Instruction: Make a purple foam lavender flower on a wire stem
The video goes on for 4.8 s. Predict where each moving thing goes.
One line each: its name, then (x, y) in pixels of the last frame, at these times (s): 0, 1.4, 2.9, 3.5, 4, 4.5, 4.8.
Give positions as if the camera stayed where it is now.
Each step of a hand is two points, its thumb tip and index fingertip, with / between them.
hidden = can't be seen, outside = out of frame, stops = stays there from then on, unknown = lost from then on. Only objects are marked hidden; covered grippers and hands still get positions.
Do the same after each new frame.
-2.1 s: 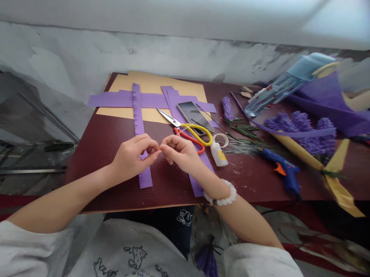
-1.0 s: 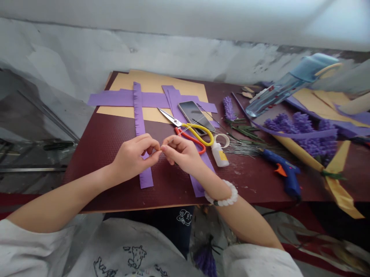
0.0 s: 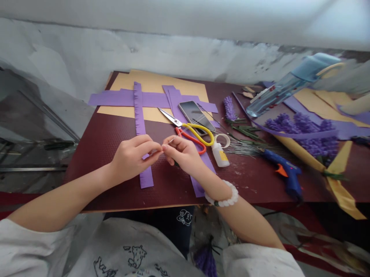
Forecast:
left hand: (161, 151)/(159, 153) (159, 151)/(157, 156) (167, 148)/(162, 159) (166, 148)/(157, 153) (164, 145)/(160, 154) (156, 139)/(152, 125) (161, 139)/(158, 147)

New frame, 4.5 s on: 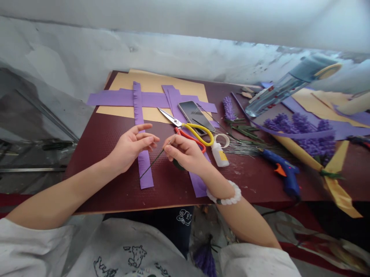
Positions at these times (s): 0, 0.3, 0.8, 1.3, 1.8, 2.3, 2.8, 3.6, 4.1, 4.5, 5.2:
left hand: (156, 140)/(152, 125) (161, 139)/(158, 148) (166, 153)/(161, 158) (163, 150)/(155, 155) (163, 148)/(156, 158) (161, 151)/(158, 159) (164, 151)/(160, 159) (164, 148)/(161, 157) (163, 149)/(160, 157) stops

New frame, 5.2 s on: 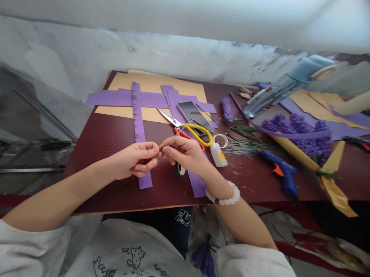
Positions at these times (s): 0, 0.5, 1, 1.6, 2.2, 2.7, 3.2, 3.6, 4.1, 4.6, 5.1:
thin wire stem: (162, 147) (162, 149) (161, 149) (162, 150) stops

